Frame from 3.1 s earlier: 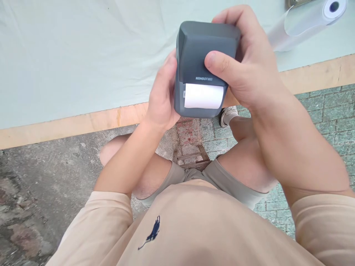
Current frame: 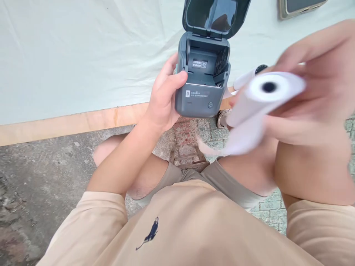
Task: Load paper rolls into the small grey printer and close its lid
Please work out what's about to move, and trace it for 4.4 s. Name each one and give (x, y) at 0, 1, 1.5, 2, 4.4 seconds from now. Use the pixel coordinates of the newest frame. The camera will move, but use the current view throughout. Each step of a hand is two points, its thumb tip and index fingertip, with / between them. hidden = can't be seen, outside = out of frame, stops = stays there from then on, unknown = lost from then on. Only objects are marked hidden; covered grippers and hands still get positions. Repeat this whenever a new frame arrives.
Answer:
thicker paper roll with small core: (261, 100) (207, 72) (210, 71) (203, 107) (320, 15)
left hand: (184, 65)/(193, 54) (200, 89)/(194, 52) (198, 85)/(197, 54) (198, 94)/(193, 53) (191, 66)/(195, 48)
right hand: (248, 125)/(263, 77) (202, 104)/(215, 94) unknown

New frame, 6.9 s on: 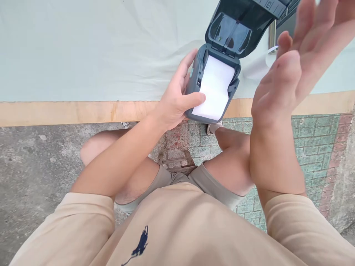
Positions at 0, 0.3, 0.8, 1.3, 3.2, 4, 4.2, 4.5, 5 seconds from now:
small grey label printer: (214, 83) (216, 82) (213, 80) (213, 79) (215, 82) (214, 87) (217, 90) (223, 93) (214, 90)
thin paper roll with wide black core: (217, 77) (212, 109) (209, 105) (206, 103) (246, 98) stops
thicker paper roll with small core: (262, 65) (262, 65) (262, 65) (262, 65) (292, 99) (218, 81) (222, 85) (215, 120) (211, 113)
left hand: (210, 96)/(204, 48) (208, 89)/(209, 54) (207, 73)/(213, 63) (189, 61)/(204, 66) (203, 70)/(215, 67) (210, 95)/(209, 73) (212, 98)/(212, 74) (217, 95)/(217, 73) (211, 86)/(214, 75)
right hand: (234, 100)/(230, 77) (250, 76)/(249, 36) (219, 82)/(229, 51) (221, 95)/(242, 59) (272, 119)/(315, 64) (253, 67)/(255, 47) outside/(290, 5) (248, 44)/(231, 32) (207, 26)/(224, 61)

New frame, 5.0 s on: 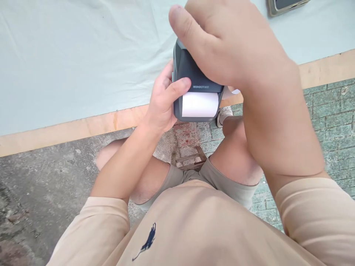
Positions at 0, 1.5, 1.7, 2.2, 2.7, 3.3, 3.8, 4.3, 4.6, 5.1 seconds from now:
small grey label printer: (199, 80) (197, 74) (199, 79) (203, 82) (196, 72) (199, 71) (197, 71) (204, 77) (198, 78) (192, 77)
thin paper roll with wide black core: (234, 91) (234, 91) (234, 91) (234, 91) (234, 91) (254, 70) hidden (220, 60) (206, 57) (181, 64)
thicker paper roll with small core: (200, 105) (198, 65) (205, 76) (214, 77) (287, 26) (296, 26) stops
left hand: (192, 76)/(196, 63) (171, 53)/(194, 57) (189, 70)/(200, 57) (196, 75)/(199, 55) (177, 57)/(194, 57) (181, 53)/(198, 54) (180, 57)/(202, 53) (196, 71)/(197, 53) (187, 68)/(191, 54) (189, 76)/(183, 48)
right hand: (170, 11)/(202, 44) outside/(214, 43) (209, 73)/(200, 56) (215, 85)/(205, 63) (284, 41)/(283, 19) (252, 88)/(252, 82) (239, 102)/(266, 54) (215, 83)/(219, 57) (210, 75)/(211, 57) (195, 100)/(200, 84)

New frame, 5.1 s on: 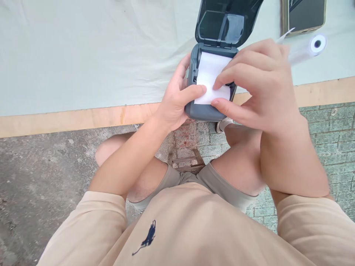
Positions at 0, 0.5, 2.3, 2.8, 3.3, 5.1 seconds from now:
small grey label printer: (211, 82) (220, 82) (220, 82) (207, 84) (220, 71) (202, 62)
thin paper roll with wide black core: (214, 70) (230, 74) (219, 99) (209, 93) (215, 93) hidden
left hand: (209, 80)/(206, 54) (219, 93)/(215, 53) (185, 67)/(220, 48) (190, 60)/(209, 71) (193, 50)/(222, 40) (192, 45)/(199, 35)
right hand: (211, 105)/(217, 90) (317, 4)/outside (243, 64)/(230, 50) (221, 58)/(221, 51) unknown

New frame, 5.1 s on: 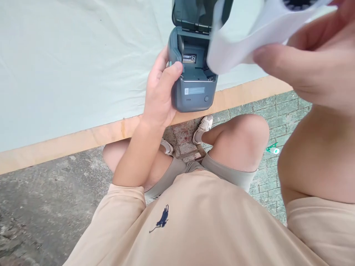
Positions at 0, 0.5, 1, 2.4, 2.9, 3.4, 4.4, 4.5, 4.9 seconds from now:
small grey label printer: (194, 69) (195, 69) (195, 69) (193, 72) (187, 74) (196, 67) (189, 62) stops
thicker paper roll with small core: (279, 49) (279, 49) (300, 71) (205, 57) (189, 66) (199, 97) (197, 88) (199, 88) (194, 92)
left hand: (181, 56)/(186, 44) (178, 53)/(189, 49) (180, 55)/(187, 46) (182, 61)/(186, 46) (187, 78)/(167, 37) (192, 88)/(171, 38) (162, 52)/(178, 48) (167, 59)/(175, 42) (162, 51)/(175, 53)

